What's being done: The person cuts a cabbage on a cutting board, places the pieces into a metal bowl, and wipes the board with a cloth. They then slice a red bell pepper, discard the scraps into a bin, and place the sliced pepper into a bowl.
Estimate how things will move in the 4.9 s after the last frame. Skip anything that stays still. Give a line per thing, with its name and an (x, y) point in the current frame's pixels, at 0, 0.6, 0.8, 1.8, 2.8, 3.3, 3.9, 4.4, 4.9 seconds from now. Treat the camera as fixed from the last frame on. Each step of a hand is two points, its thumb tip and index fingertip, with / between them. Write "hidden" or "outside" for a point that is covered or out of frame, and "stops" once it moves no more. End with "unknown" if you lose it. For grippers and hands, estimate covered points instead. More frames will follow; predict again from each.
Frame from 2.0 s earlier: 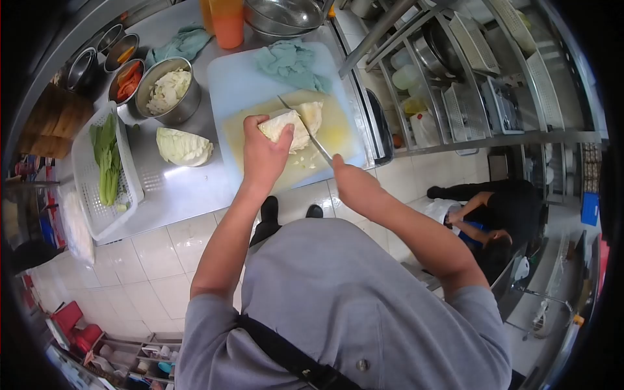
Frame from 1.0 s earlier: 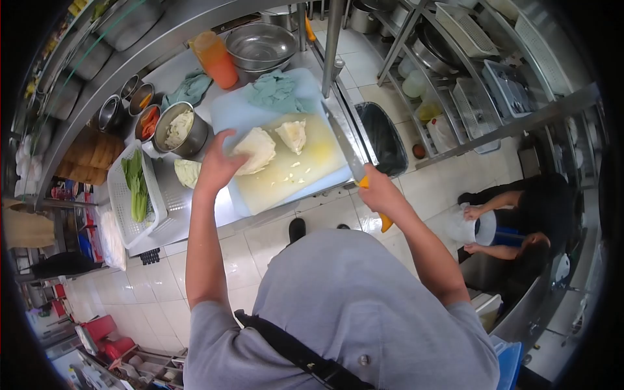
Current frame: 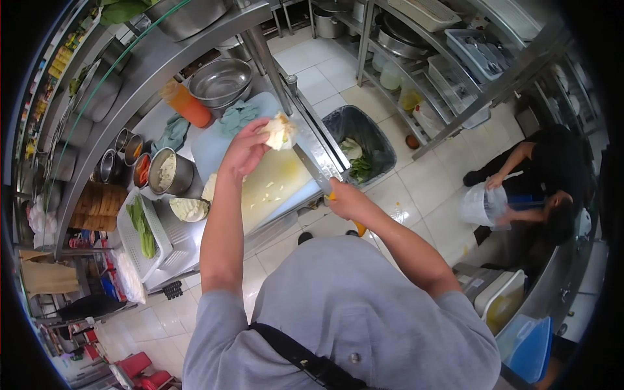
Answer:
knife with yellow-orange handle: (325, 183) (298, 162) (275, 161) stops
left hand: (266, 132)/(270, 118) (223, 182)/(222, 169) (209, 200)/(204, 192) (197, 229)/(192, 219) (205, 235)/(199, 225) (202, 237)/(196, 228) (205, 246)/(198, 237) (208, 243)/(203, 234) (201, 228)/(193, 217)
right hand: (337, 201)/(332, 183) (321, 178)/(316, 168) (293, 174)/(290, 163) unknown

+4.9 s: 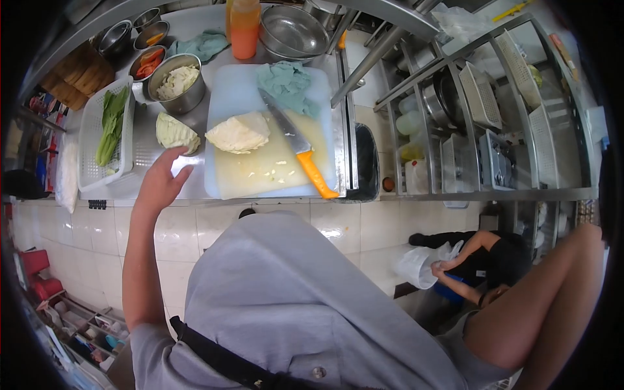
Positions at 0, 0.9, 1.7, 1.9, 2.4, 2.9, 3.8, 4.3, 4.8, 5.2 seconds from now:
knife with yellow-orange handle: (300, 146) (317, 157) (361, 201) (373, 199) (380, 192) (337, 185) (331, 186) (337, 188) (333, 181) (325, 184)
large pale cabbage wedge: (240, 134) (253, 133) (242, 123) (264, 115) (262, 134) (266, 136) (271, 149) (278, 150) (288, 154) (284, 152)
left hand: (187, 169)/(183, 151) (261, 126)/(236, 119) (243, 110)/(232, 102) (260, 128)/(257, 93) (252, 157)/(259, 128) (261, 151)/(267, 125) (263, 152)/(260, 126) (279, 144)/(278, 122) (282, 147)/(298, 136) (285, 158)/(293, 150)

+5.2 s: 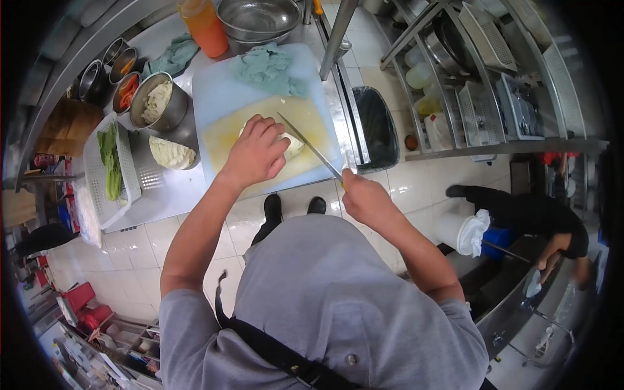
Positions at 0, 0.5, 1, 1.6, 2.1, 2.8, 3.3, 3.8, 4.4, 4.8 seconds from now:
knife with yellow-orange handle: (330, 167) (329, 170) (331, 173) (342, 171) (328, 160) (326, 171) (338, 185) (353, 180) (347, 180) (347, 180)
large pale cabbage wedge: (276, 144) (264, 138) (275, 140) (283, 147) (286, 143) (274, 137) (264, 127) (282, 141) (271, 135) (272, 134)
left hand: (277, 150)/(283, 141) (289, 157)/(295, 150) (294, 148)/(296, 145) (303, 121)/(298, 115) (294, 139)/(277, 125) (286, 114)/(266, 114) (276, 104)/(265, 113) (295, 141)/(296, 125) stops
right hand: (348, 192)/(350, 182) (341, 194)/(345, 183) (338, 197)/(342, 183) (349, 196)/(347, 180) (335, 182)/(334, 144) (335, 197)/(332, 156) (355, 223)/(348, 184) (359, 204)/(361, 167) (354, 205)/(354, 169) (353, 206)/(353, 170)

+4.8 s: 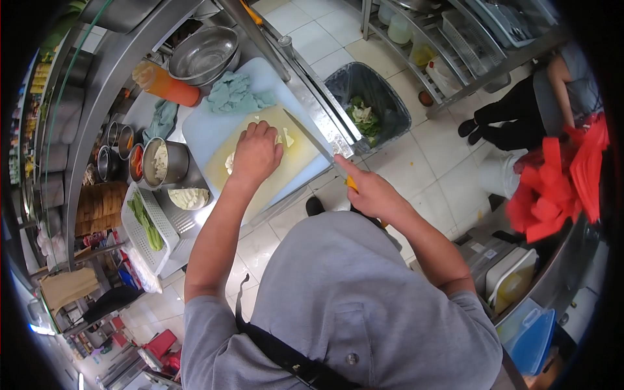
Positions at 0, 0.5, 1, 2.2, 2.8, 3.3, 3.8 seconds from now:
knife with yellow-orange handle: (336, 166) (336, 166) (305, 154) (300, 155) (315, 167) (312, 167) (301, 163)
left hand: (277, 146)/(273, 137) (278, 147)/(275, 136) (267, 161)/(259, 141) (271, 162)/(268, 149) (267, 161)/(264, 146) (266, 161)/(263, 146) (263, 168)/(254, 150)
right hand: (353, 189)/(339, 154) (351, 189)/(339, 153) (339, 185)/(313, 153) (342, 185)/(309, 156) (346, 191)/(339, 178) (339, 190)/(331, 179) (327, 185)/(323, 173)

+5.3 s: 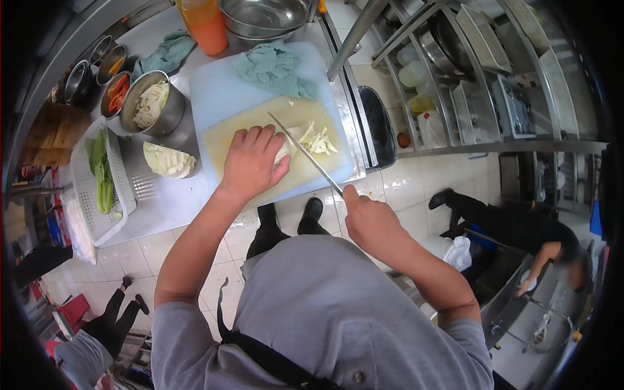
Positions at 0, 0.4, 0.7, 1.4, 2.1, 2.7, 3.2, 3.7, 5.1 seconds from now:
knife with yellow-orange handle: (330, 180) (321, 180) (311, 171) (326, 191) (303, 171) (324, 191) (298, 168) (318, 191) (303, 182)
large pale cabbage wedge: (275, 147) (273, 149) (274, 150) (271, 150) (272, 156) (268, 155) (266, 153) (264, 154) (261, 155)
left hand: (283, 157)/(279, 139) (283, 157)/(280, 138) (280, 156)/(279, 138) (277, 156)/(278, 138) (275, 157)/(275, 141) (273, 156)/(273, 140) (271, 155)/(269, 140) (269, 151)/(269, 140) (267, 150)/(264, 137)
right hand: (357, 219)/(354, 203) (342, 210)/(339, 197) (331, 200)/(329, 189) (355, 230)/(353, 215) (319, 193)/(320, 180) (351, 230)/(349, 214) (320, 198)/(319, 187) (345, 231)/(343, 214) (326, 217)/(322, 203)

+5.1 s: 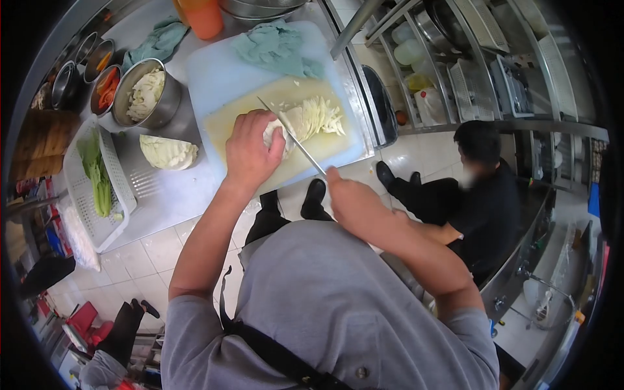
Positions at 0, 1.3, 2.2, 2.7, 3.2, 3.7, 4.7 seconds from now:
knife with yellow-orange handle: (315, 164) (305, 154) (324, 174) (310, 164) (294, 151) (371, 170) (351, 169)
large pale cabbage wedge: (272, 137) (261, 143) (271, 141) (268, 137) (258, 136) (248, 139) (248, 139)
pile of shredded cabbage: (315, 117) (315, 117) (315, 117) (315, 117) (315, 117) (318, 115) (306, 103)
left hand: (277, 132)/(273, 119) (261, 130)/(245, 119) (272, 132)/(269, 120) (275, 135)/(271, 125) (261, 127)/(256, 115) (326, 156)/(322, 125) (320, 115)/(310, 94)
right hand: (341, 198)/(336, 184) (327, 184)/(327, 168) (356, 216)/(352, 198) (337, 202)/(332, 186) (317, 179)/(311, 164) (379, 197)/(378, 172) (362, 196)/(349, 176)

